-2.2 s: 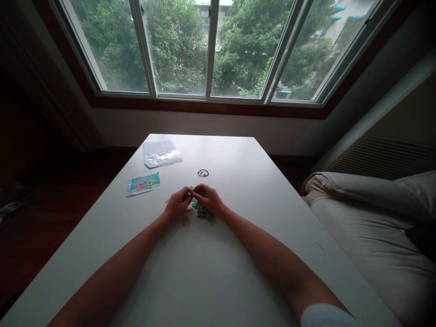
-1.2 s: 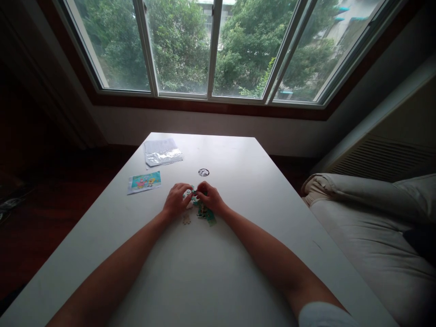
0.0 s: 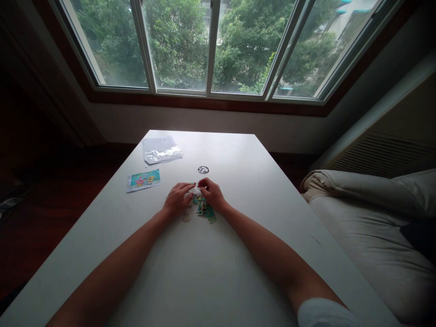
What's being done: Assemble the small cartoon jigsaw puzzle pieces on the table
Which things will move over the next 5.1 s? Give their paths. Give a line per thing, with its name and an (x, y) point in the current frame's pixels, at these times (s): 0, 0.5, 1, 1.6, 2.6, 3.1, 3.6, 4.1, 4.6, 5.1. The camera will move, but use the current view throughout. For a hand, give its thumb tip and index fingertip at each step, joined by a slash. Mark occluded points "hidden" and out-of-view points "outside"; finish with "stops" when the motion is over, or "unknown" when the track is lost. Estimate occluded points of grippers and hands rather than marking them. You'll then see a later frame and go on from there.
left hand: (192, 194)/(197, 187) (187, 188)/(193, 184) (191, 190)/(191, 191) (187, 189)/(187, 191) (195, 198)/(197, 198) (193, 194)/(194, 193) (193, 193)/(194, 193) (193, 191)/(193, 191) (191, 192)/(190, 192) (201, 205)/(202, 205)

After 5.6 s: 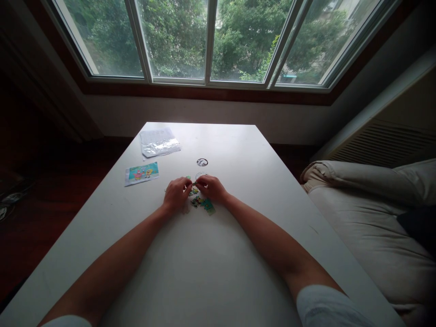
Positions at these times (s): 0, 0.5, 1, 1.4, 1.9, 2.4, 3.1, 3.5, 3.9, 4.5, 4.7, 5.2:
small cartoon jigsaw puzzle pieces: (196, 196) (195, 195) (195, 195) (194, 196) (193, 198) (187, 194) (196, 196) stops
left hand: (191, 186)/(191, 186) (185, 184)/(184, 185) (183, 191)/(184, 189) (184, 192)/(183, 193) (186, 183)/(185, 182) (182, 185)/(181, 187) (193, 188)/(192, 189) (190, 187)/(191, 186) (189, 184)/(190, 185) (193, 186)/(193, 186) stops
right hand: (197, 185)/(198, 187) (198, 184)/(194, 183) (198, 184)/(195, 185) (197, 184)/(195, 185) (192, 190)/(190, 185) (193, 201)/(190, 195) (195, 184)/(197, 183) (195, 184)/(194, 182) (194, 185)/(193, 183) (195, 184)/(196, 182) stops

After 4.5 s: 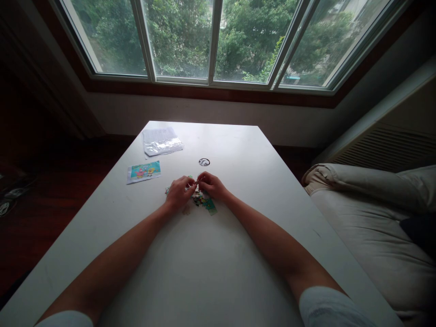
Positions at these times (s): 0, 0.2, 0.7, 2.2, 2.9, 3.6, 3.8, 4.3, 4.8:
small cartoon jigsaw puzzle pieces: (199, 196) (199, 196) (198, 197) (193, 195) (194, 195) (196, 198) (195, 197) (198, 199) (190, 198)
left hand: (196, 186)/(195, 186) (196, 185)/(196, 186) (195, 185)/(196, 186) (185, 181)/(189, 183) (188, 184)/(191, 185) (192, 189)/(193, 189) (191, 188)/(192, 188) (189, 186)/(191, 187) (186, 184)/(186, 185)
right hand: (198, 184)/(199, 182) (197, 185)/(198, 184) (199, 183)/(199, 183) (198, 190)/(197, 192) (198, 189)/(199, 189) (198, 190)/(198, 190) (197, 190)/(196, 190) (212, 212)/(209, 197) (199, 197)/(194, 190)

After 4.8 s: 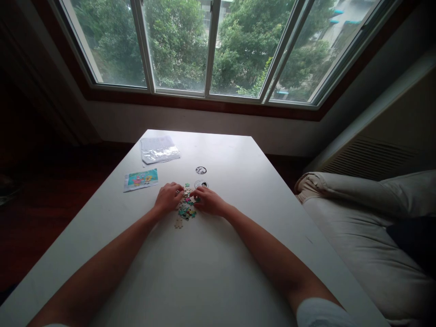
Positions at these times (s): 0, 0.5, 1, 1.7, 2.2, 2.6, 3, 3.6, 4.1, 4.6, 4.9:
left hand: (183, 192)/(184, 193) (186, 200)/(185, 200) (188, 197)/(188, 198) (186, 194)/(187, 195) (188, 196)/(189, 197) (186, 198)/(186, 198) (189, 198)/(189, 199) (189, 194)/(189, 196) (186, 192)/(184, 196) stops
right hand: (196, 205)/(191, 198) (193, 205)/(195, 198) (193, 199)/(191, 195) (192, 197)/(192, 195) (194, 198)/(194, 194) (193, 197)/(193, 196) (193, 198)/(193, 193) (194, 198)/(192, 195) (192, 198)/(194, 199) (192, 213)/(189, 208) (188, 207)/(188, 208)

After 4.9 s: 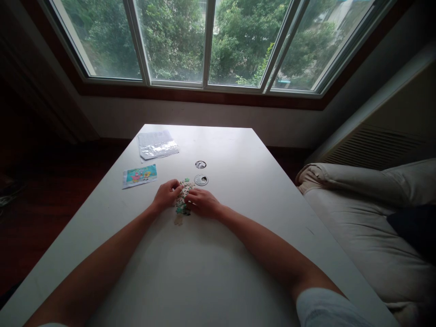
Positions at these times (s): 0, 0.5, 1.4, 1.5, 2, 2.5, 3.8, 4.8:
left hand: (182, 187)/(179, 191) (185, 186)/(185, 192) (181, 184)/(183, 188) (181, 184)/(182, 187) (180, 184)/(182, 187) (180, 185)/(182, 187) (190, 193)/(189, 193) (187, 189)/(188, 192)
right hand: (187, 202)/(188, 203) (192, 193)/(191, 193) (188, 206)/(192, 202) (188, 218)/(192, 207) (187, 208)/(190, 205) (185, 217)/(183, 203) (191, 193)/(192, 192) (191, 192)/(193, 192)

